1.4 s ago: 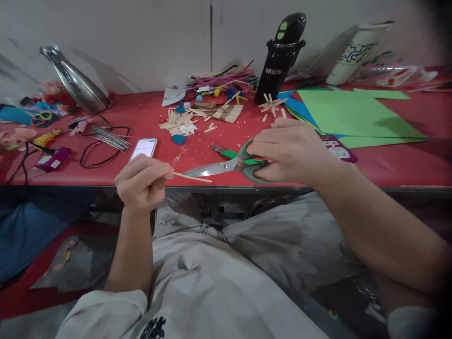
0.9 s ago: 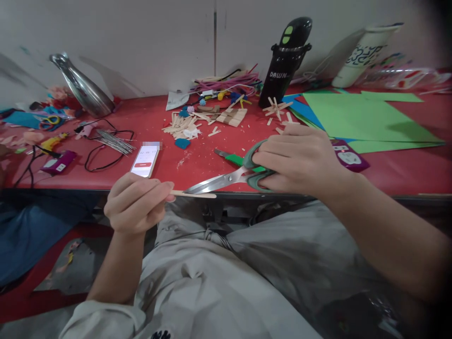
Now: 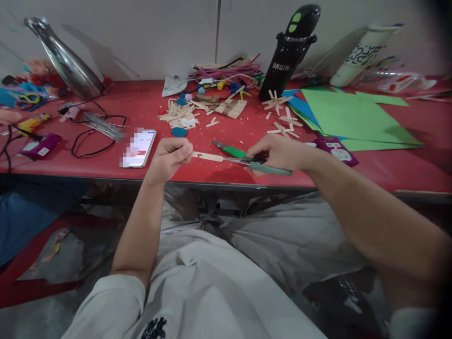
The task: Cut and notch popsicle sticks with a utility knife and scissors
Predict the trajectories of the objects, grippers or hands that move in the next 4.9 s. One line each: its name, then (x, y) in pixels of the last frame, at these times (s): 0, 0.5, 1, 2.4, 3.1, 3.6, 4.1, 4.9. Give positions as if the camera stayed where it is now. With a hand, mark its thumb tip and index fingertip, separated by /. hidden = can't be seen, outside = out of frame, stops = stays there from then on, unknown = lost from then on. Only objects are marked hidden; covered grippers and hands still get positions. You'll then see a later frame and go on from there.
notched wooden popsicle stick: (206, 156) (200, 158) (209, 157) (208, 162) (204, 163) (198, 164) (208, 161) (209, 163)
left hand: (193, 148)/(184, 162) (197, 155)/(192, 167) (193, 151)/(190, 165) (195, 157)/(187, 169) (191, 158)/(186, 172) (192, 160)/(189, 172) (193, 157)/(190, 170) (197, 157)/(187, 172)
right hand: (251, 173)/(251, 172) (252, 173)/(252, 174) (249, 173)/(258, 171) (245, 183)/(255, 173) (245, 184)/(249, 180) (244, 184)/(249, 180) (246, 184)/(257, 173) (246, 176)/(254, 172)

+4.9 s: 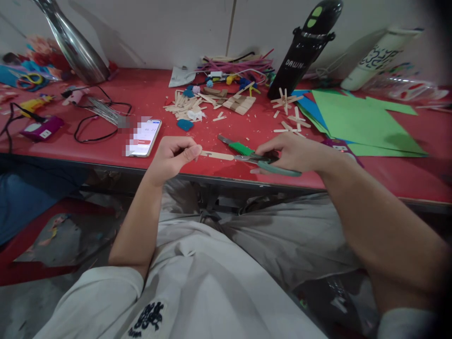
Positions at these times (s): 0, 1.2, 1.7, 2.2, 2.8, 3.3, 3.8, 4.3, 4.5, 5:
gray-green scissors: (257, 162) (257, 165) (267, 164) (256, 160) (258, 160) (258, 162) stops
notched wooden popsicle stick: (217, 155) (215, 158) (194, 136) (212, 142) (216, 145) (216, 147) (216, 152) stops
left hand: (205, 148)/(193, 163) (200, 149)/(193, 165) (191, 139)/(182, 155) (196, 140)/(194, 156) (202, 142)/(197, 158) (200, 146)/(199, 160) (205, 150)/(198, 165) (204, 152)/(196, 165) (201, 153)/(191, 166) (201, 152)/(197, 165)
right hand: (252, 171)/(259, 169) (250, 176)/(261, 171) (264, 175)/(270, 170) (249, 172)/(259, 166) (250, 172)/(260, 169) (251, 174)/(259, 170) (252, 178)/(258, 172) stops

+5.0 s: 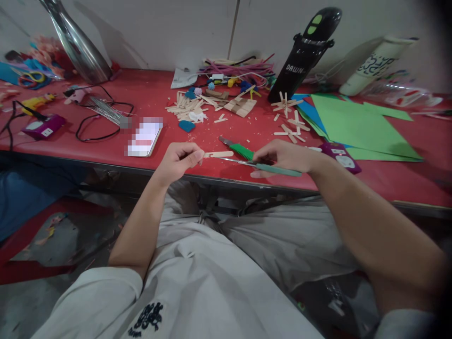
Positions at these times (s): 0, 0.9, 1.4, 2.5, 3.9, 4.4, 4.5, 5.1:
gray-green scissors: (258, 166) (258, 167) (256, 169) (265, 131) (255, 159) (256, 160) (256, 161) (256, 164)
right hand: (252, 181)/(262, 174) (255, 177)/(263, 177) (255, 177)/(262, 178) (266, 138)/(271, 141) (252, 166)/(260, 162) (253, 168)/(261, 165) (255, 167)/(261, 166) (254, 170)/(260, 170)

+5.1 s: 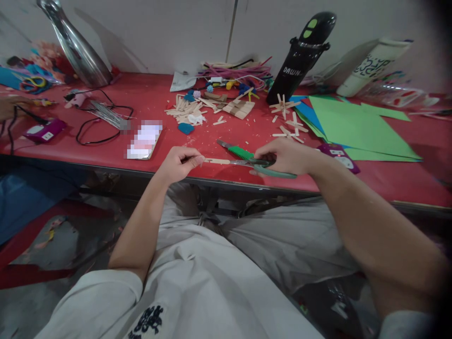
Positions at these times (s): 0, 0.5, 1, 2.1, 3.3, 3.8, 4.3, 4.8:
gray-green scissors: (255, 166) (255, 165) (255, 167) (262, 143) (262, 138) stops
notched wooden popsicle stick: (215, 161) (215, 159) (216, 160) (206, 147) (239, 163) (241, 167) (234, 154) (228, 150)
left hand: (207, 159)/(200, 167) (207, 158)/(200, 167) (208, 158)/(199, 167) (197, 147)/(189, 159) (221, 159)/(213, 175) (224, 161)/(216, 176) (229, 162)/(218, 177) (229, 166)/(214, 175)
right hand: (253, 171)/(260, 171) (250, 177)/(258, 172) (255, 175)/(261, 174) (258, 157)/(273, 153) (230, 167)/(227, 170) (231, 168)/(232, 170) (230, 167)/(232, 170) (240, 162)/(240, 167)

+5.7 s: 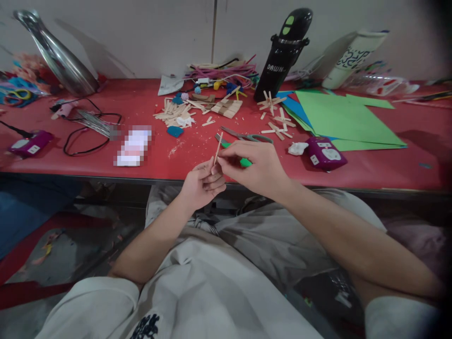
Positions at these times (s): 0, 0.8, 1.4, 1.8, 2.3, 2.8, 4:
notched wooden popsicle stick: (217, 152) (227, 153) (223, 151) (222, 147) (197, 147) (198, 151) (205, 161)
green utility knife: (239, 157) (239, 157) (239, 157) (239, 157) (237, 155) (236, 137) (255, 130)
left hand: (218, 162)/(210, 175) (214, 157)/(212, 176) (210, 156)/(208, 172) (212, 160)/(214, 170) (190, 150)/(180, 161) (191, 151)/(186, 158) (194, 167)/(195, 169)
right hand: (221, 160)/(219, 166) (222, 153)/(230, 162) (213, 162)/(214, 162) (213, 158)/(216, 162) (237, 150)/(244, 150) (242, 144)/(234, 136) (250, 125)/(255, 129)

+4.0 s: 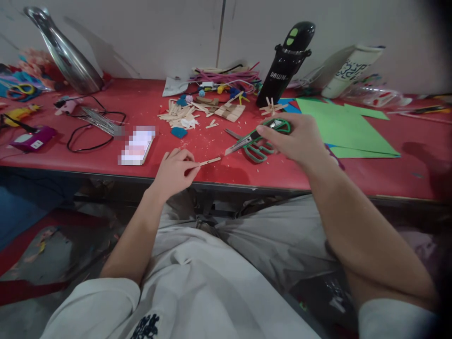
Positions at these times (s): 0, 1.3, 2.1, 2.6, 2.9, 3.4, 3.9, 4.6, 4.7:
green utility knife: (260, 134) (241, 156) (240, 157) (243, 167) (242, 163) (239, 165) (243, 154) (240, 159) (240, 158)
left hand: (197, 168)/(198, 170) (207, 184)/(206, 167) (209, 191)/(207, 165) (206, 185)/(208, 165) stops
right hand: (255, 129)/(260, 133) (216, 154)/(221, 161) (216, 159)/(220, 166) (217, 162)/(220, 168) (218, 157)/(220, 164) (214, 161)/(219, 167) (218, 152)/(223, 160) (216, 155)/(221, 163) (216, 156)/(220, 164)

